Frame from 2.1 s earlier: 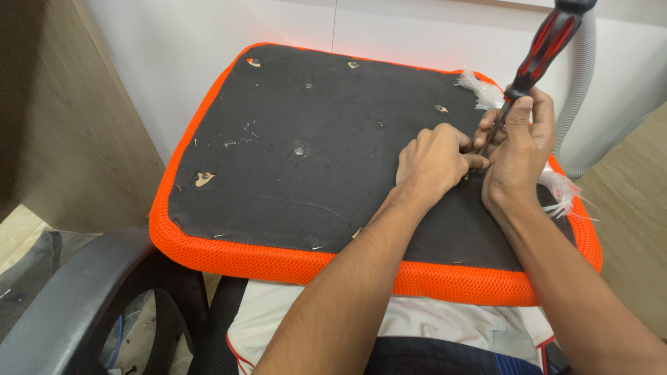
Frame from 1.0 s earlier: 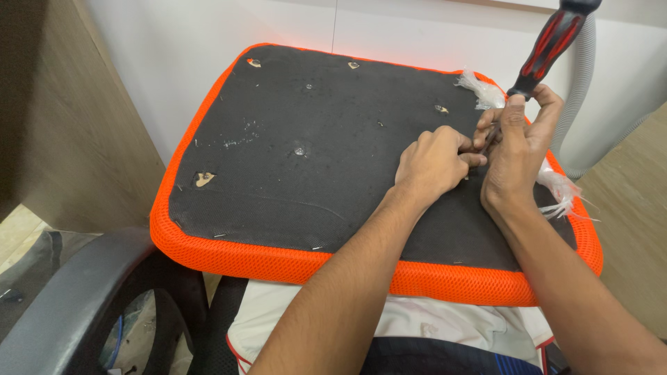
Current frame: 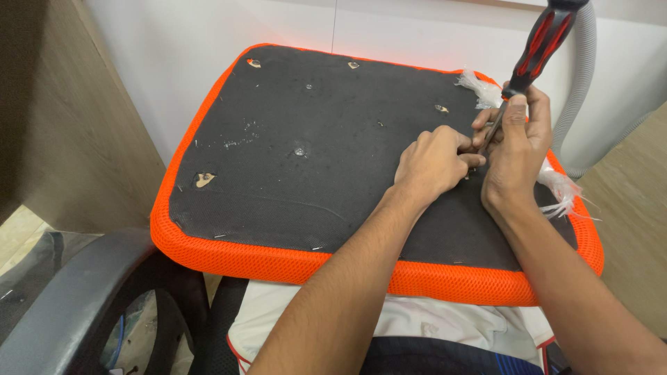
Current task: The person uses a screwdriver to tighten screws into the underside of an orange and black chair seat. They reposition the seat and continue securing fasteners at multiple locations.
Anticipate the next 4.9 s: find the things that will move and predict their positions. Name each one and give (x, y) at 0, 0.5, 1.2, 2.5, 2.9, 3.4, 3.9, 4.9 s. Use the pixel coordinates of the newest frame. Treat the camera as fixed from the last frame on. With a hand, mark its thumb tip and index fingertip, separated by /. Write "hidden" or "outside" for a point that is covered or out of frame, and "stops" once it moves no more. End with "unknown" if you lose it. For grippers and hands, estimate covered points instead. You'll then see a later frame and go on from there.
red and black screwdriver: (523, 76) (529, 76) (525, 76) (529, 78) (523, 78) (537, 79) (513, 91) (407, 97)
left hand: (484, 161)/(476, 160) (484, 159)/(477, 160) (485, 161)/(477, 162) (485, 162)/(473, 161) (487, 165)/(472, 162) (480, 176)/(471, 164) (481, 175)/(465, 168) (425, 108)/(417, 114)
right hand: (519, 94)/(511, 86) (522, 96)/(522, 86) (523, 89)/(511, 88) (532, 88)/(508, 88) (528, 91)/(506, 85) (541, 95)/(520, 93) (515, 103)/(505, 113) (459, 144)/(458, 138)

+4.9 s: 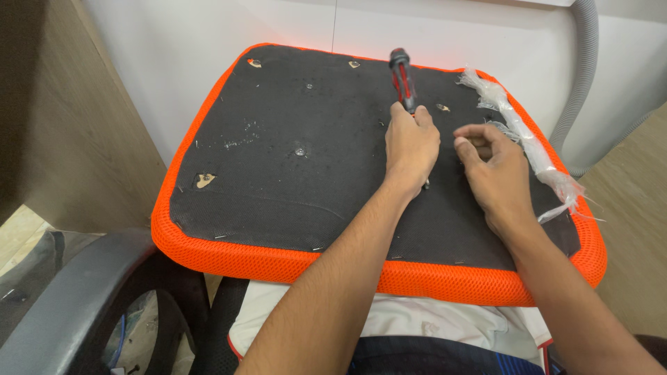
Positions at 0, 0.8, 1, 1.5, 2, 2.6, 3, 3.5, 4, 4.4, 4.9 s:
red and black screwdriver: (406, 97) (467, 133) (470, 135) (476, 136) (479, 135) (474, 135) (474, 135) (474, 135) (474, 134) (466, 139) (378, 111)
left hand: (425, 108)/(417, 114) (453, 171)/(453, 140) (455, 172)/(455, 142) (461, 171)/(474, 128) (462, 172)/(478, 133) (466, 176)/(471, 149) (460, 178)/(469, 146) (471, 179)/(471, 150) (455, 166)/(464, 137) (456, 170)/(449, 138) (357, 135)/(359, 105)
right hand: (459, 144)/(459, 138) (468, 165)/(470, 148) (469, 165)/(473, 157) (472, 162)/(479, 159) (474, 163)/(472, 150) (477, 164)/(471, 152) (472, 162)/(473, 154) (475, 168)/(469, 155) (482, 153)/(474, 148) (467, 150)/(466, 159) (462, 161)/(456, 162)

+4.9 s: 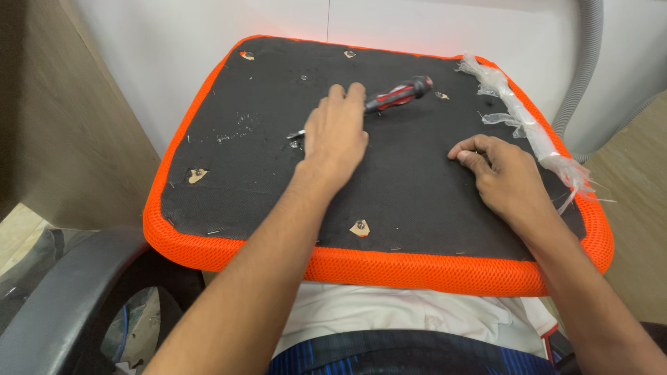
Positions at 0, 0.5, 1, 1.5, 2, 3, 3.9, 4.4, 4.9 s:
red and black screwdriver: (375, 104) (328, 117) (305, 137) (306, 140) (307, 141) (195, 83) (164, 86) (171, 81) (175, 79)
orange and black chair seat: (357, 158) (357, 158) (357, 158) (357, 158) (357, 158) (357, 159) (370, 173) (367, 176) (363, 178)
silver screw: (474, 157) (474, 156) (491, 161) (515, 193) (542, 230) hidden hidden hidden hidden
left hand: (355, 130)/(356, 99) (302, 123)/(310, 108) (282, 146)/(293, 132) (277, 143)/(291, 134) (278, 142)/(291, 136) (193, 99)/(191, 103) (170, 99)/(183, 101) (177, 91)/(188, 93) (178, 92)/(192, 96)
right hand: (462, 154)/(456, 155) (460, 161)/(457, 155) (476, 166)/(472, 160) (487, 192)/(482, 184) (537, 239)/(534, 230) (536, 63)/(528, 83) (542, 113)/(531, 127) (556, 122)/(544, 137) (551, 104)/(539, 120)

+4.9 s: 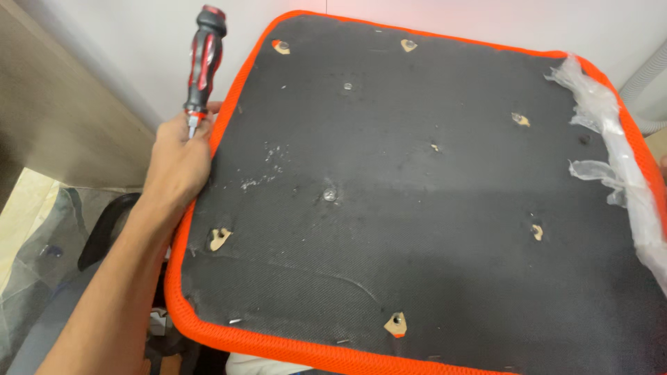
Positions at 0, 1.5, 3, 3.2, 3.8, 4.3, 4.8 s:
red and black screwdriver: (198, 96) (380, 236) (354, 176) (352, 175) (355, 181) (360, 188) (356, 188)
orange and black chair seat: (406, 198) (411, 175) stops
silver screw: hidden hidden (416, 304) (407, 309) (398, 330) stops
left hand: (203, 115)/(219, 111) (330, 228)/(345, 214) (316, 194)/(332, 176) (315, 191)/(331, 174) (318, 197)/(335, 179) (319, 201)/(337, 189) (319, 198)/(335, 187)
right hand: outside/(645, 151) (495, 221)/(492, 208) (411, 307)/(419, 296) (405, 312)/(415, 305) (392, 335)/(410, 327) (394, 328)/(408, 318) (389, 330)/(403, 319)

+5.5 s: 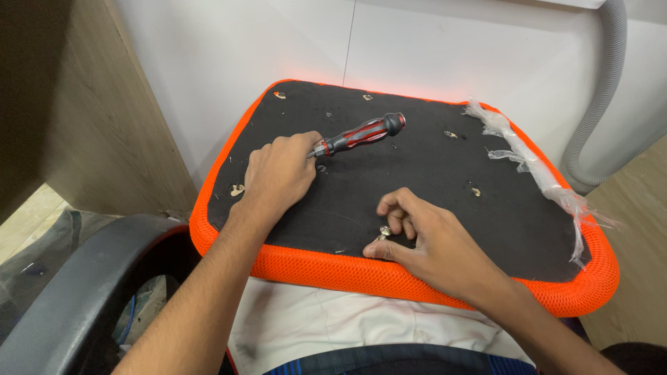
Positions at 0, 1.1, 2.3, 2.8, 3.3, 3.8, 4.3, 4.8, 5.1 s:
red and black screwdriver: (333, 145) (296, 109) (223, 114) (232, 131) (222, 131) (217, 134) (206, 152) (207, 163) (231, 186)
orange and black chair seat: (382, 189) (382, 189) (389, 164) (386, 180) (389, 173) (387, 168) (387, 172) (390, 184) (381, 193)
left hand: (307, 155)/(316, 147) (268, 133)/(272, 123) (217, 139)/(219, 130) (223, 153)/(227, 148) (216, 151)/(220, 143) (213, 155)/(217, 146) (209, 168)/(209, 154) (207, 184)/(204, 160) (216, 197)/(215, 171)
right hand: (369, 245)/(386, 223) (448, 183)/(455, 174) (541, 181)/(541, 182) (537, 191)/(545, 190) (555, 189)/(557, 184) (553, 185)/(542, 177) (554, 199)/(540, 191) (556, 214)/(567, 202) (557, 228)/(592, 206)

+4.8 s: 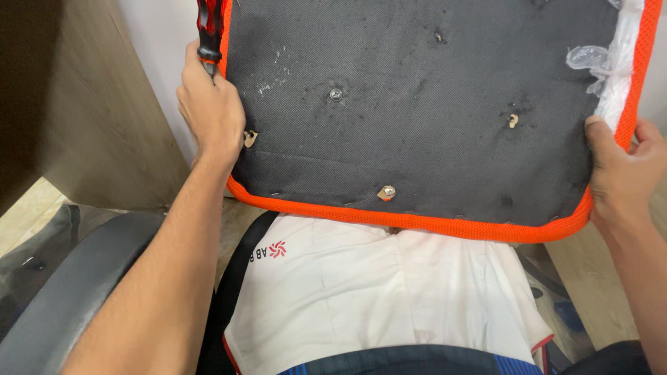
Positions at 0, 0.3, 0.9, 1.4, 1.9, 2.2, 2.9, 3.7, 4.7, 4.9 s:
red and black screwdriver: (210, 43) (237, 65) (373, 173) (348, 190) (366, 177) (416, 205) (453, 182) (450, 179) (448, 181) (444, 187)
orange and black chair seat: (414, 79) (402, 89) (406, 104) (402, 94) (407, 77) (407, 83) stops
silver screw: (389, 192) (389, 192) (389, 192) hidden hidden hidden hidden (384, 174) stops
left hand: (211, 70)/(207, 40) (222, 78)/(218, 43) (344, 136)/(346, 130) (324, 155)/(327, 150) (343, 147)/(347, 144) (400, 173)/(399, 174) (399, 181)/(409, 159) (383, 184)/(393, 157) (378, 184)/(393, 167) (379, 185)/(394, 170)
right hand: (596, 122)/(611, 111) (591, 139)/(640, 115) (397, 236)/(419, 178) (416, 232)/(439, 171) (427, 207)/(447, 143) (438, 196)/(447, 157) (452, 186)/(453, 165) (449, 178)/(460, 160) (439, 183)/(462, 159) (436, 192)/(458, 167)

